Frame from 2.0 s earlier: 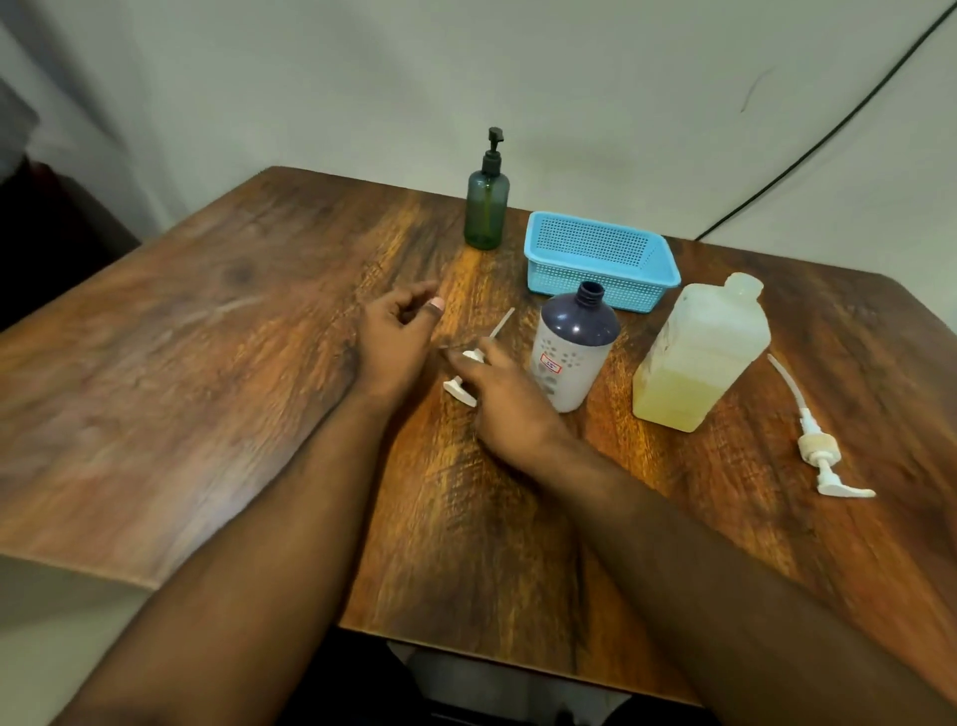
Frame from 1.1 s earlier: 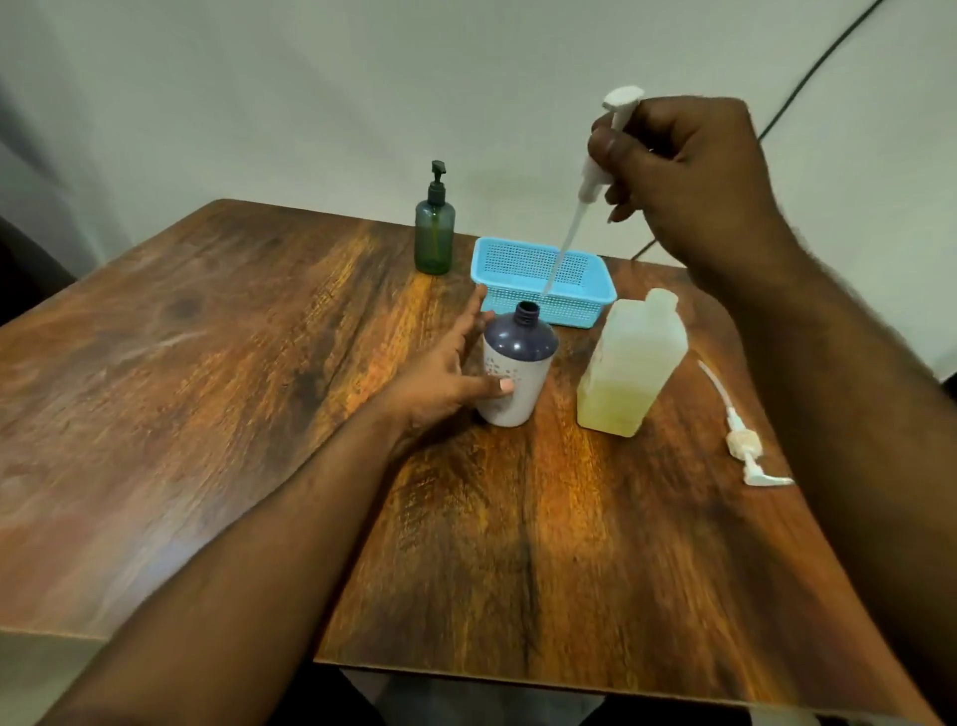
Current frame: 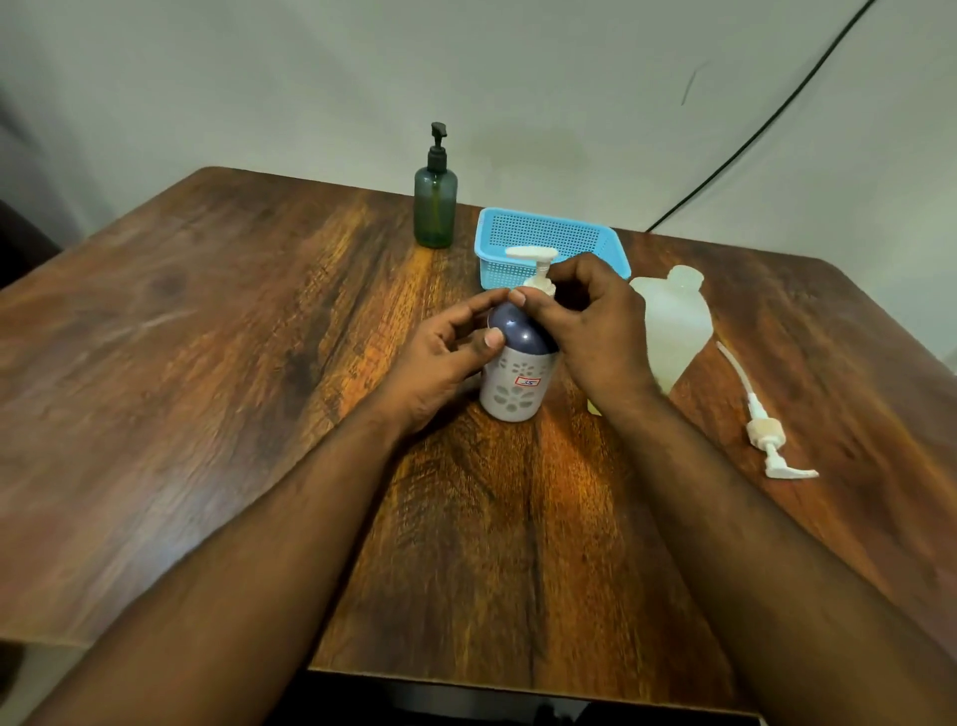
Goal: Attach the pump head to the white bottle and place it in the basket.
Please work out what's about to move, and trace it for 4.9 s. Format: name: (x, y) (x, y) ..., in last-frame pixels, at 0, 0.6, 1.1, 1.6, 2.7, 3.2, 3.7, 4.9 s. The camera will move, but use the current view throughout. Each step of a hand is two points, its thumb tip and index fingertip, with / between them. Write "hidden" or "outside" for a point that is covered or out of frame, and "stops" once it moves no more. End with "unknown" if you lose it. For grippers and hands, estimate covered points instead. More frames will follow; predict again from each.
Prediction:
white pump head: (538, 275) (541, 282) (537, 279) (542, 282) (537, 286) (530, 279) (529, 284) outside
white bottle with navy top: (520, 364) (523, 363) (519, 363) (520, 363) (517, 362) (514, 363) (509, 366) (651, 111)
left hand: (497, 337)/(505, 295) (496, 335)/(508, 293) (512, 356)/(511, 292) (513, 360)/(512, 291) (513, 379)/(512, 307) (507, 380)/(515, 308) (513, 395)/(510, 319) (561, 256)/(554, 183)
right hand: (521, 286)/(541, 279) (544, 288)/(535, 259) (528, 303)/(540, 258) (525, 316)/(559, 268) (526, 305)/(545, 250) (514, 302)/(522, 263) (513, 304)/(522, 271) (668, 38)/(685, 18)

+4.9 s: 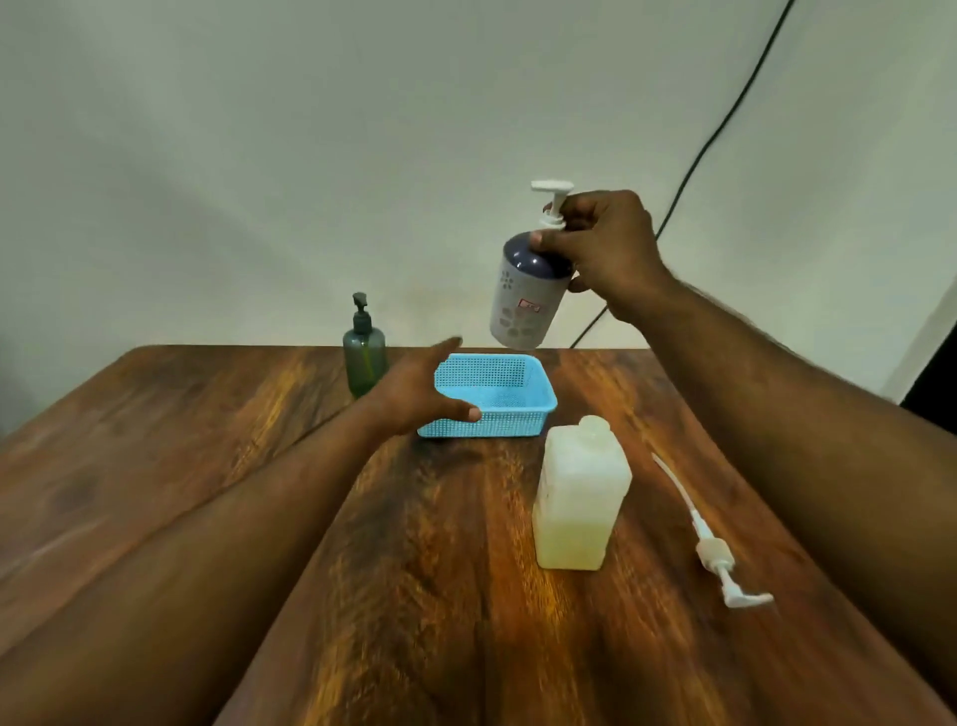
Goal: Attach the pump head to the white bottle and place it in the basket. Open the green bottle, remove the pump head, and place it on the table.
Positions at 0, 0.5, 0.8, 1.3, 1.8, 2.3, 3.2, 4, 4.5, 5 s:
white pump head: (553, 208) (523, 312) (529, 328) stops
white bottle with navy top: (529, 292) (516, 368) stops
green bottle: (365, 361) (365, 361) (365, 361) (365, 361) (365, 361) (366, 361) (422, 465) (456, 526) stops
dark green pump head with yellow tube: (362, 319) (362, 319) (362, 319) (362, 319) (362, 319) (363, 318) (428, 402) (460, 460) (461, 459) (458, 467)
left hand: (481, 411)/(466, 341) (486, 447)/(470, 391) (481, 454)/(465, 414) (478, 422)/(471, 364) (312, 422)/(315, 399) (334, 434)/(314, 406) (379, 510)/(390, 438) (453, 572)/(451, 496) (452, 576)/(451, 501) (448, 577)/(455, 507)
right hand: (529, 239)/(539, 223) (512, 333)/(519, 323) (519, 346)/(525, 334) (519, 329)/(540, 274) (345, 322)/(351, 293) (335, 352)/(364, 323) (387, 460)/(431, 391) (430, 486)/(457, 455) (457, 484)/(449, 457) (477, 474)/(466, 447)

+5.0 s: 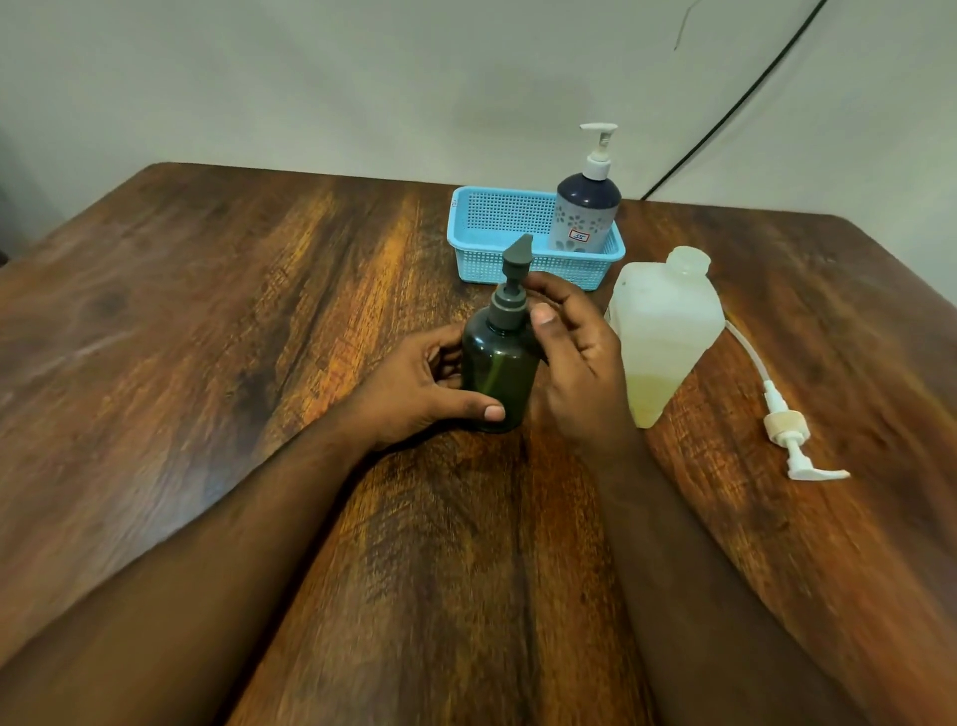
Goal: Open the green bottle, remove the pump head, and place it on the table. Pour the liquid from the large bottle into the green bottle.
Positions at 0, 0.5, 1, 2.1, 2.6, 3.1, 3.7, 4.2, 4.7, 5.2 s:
dark green pump head with yellow tube: (510, 299) (512, 293) (508, 297) (523, 275) (614, 221) (591, 216) (762, 214) (556, 451) (534, 463) (542, 434)
right hand: (533, 306)/(522, 274) (494, 321)/(523, 288) (513, 313)/(505, 283) (499, 298)/(523, 247) (587, 244)/(637, 171) (573, 240)/(607, 162) (713, 234)/(829, 182) (539, 446)/(527, 418) (548, 463)/(511, 436) (672, 416)/(690, 371)

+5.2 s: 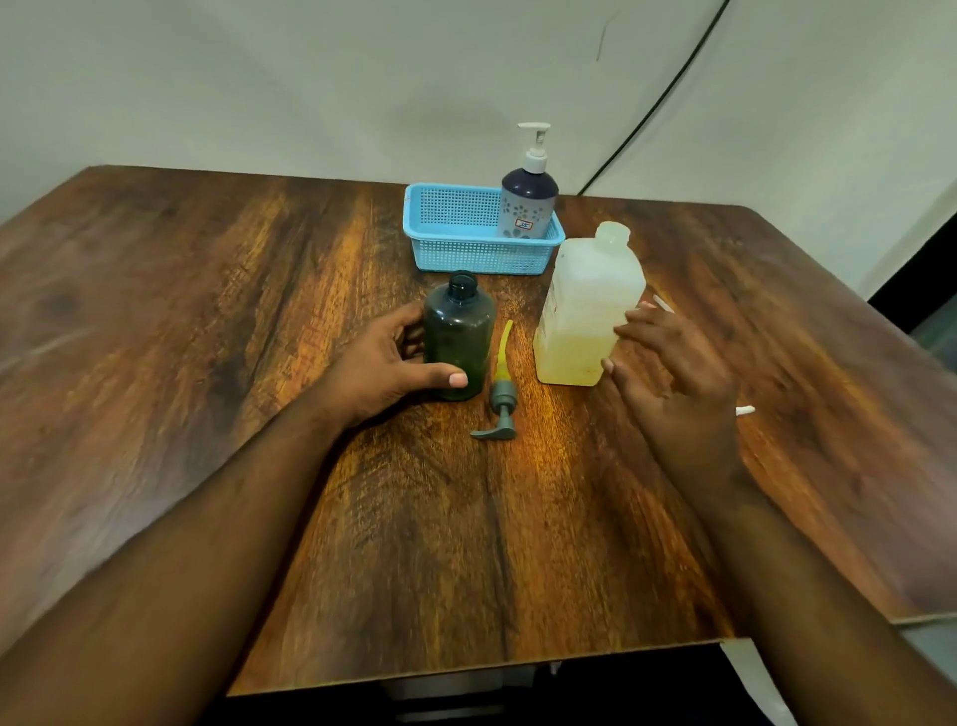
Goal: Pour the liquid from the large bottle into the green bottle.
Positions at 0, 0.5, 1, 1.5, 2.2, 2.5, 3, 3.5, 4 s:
large translucent rectangular bottle: (588, 308) (586, 298) (569, 274) (547, 277) (537, 268) stops
right hand: (608, 364)/(619, 325) (536, 314)/(638, 281) (547, 326)/(604, 236) (567, 325)/(564, 229) (571, 309)/(554, 211) (573, 306)/(556, 208) (574, 310)/(557, 212) (575, 306)/(554, 205) (572, 304)/(553, 204)

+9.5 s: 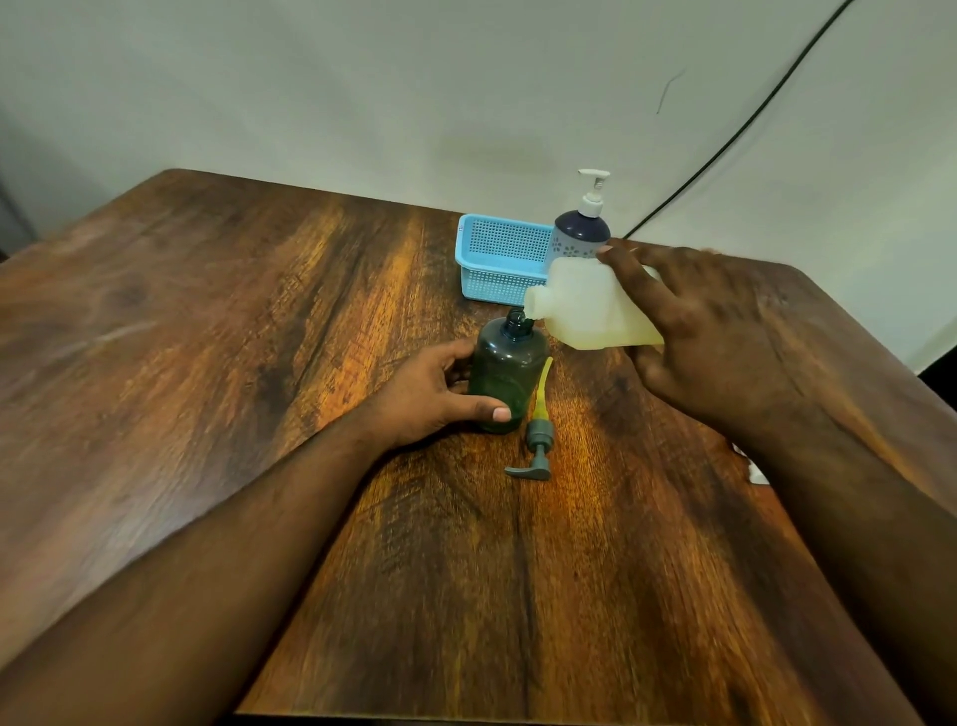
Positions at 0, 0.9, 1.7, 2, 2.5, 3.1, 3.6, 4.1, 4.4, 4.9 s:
left hand: (500, 415)/(503, 355) (502, 414)/(502, 355) (502, 415)/(503, 359) (502, 413)/(506, 359) (501, 411)/(505, 359) (485, 342)/(508, 355) stops

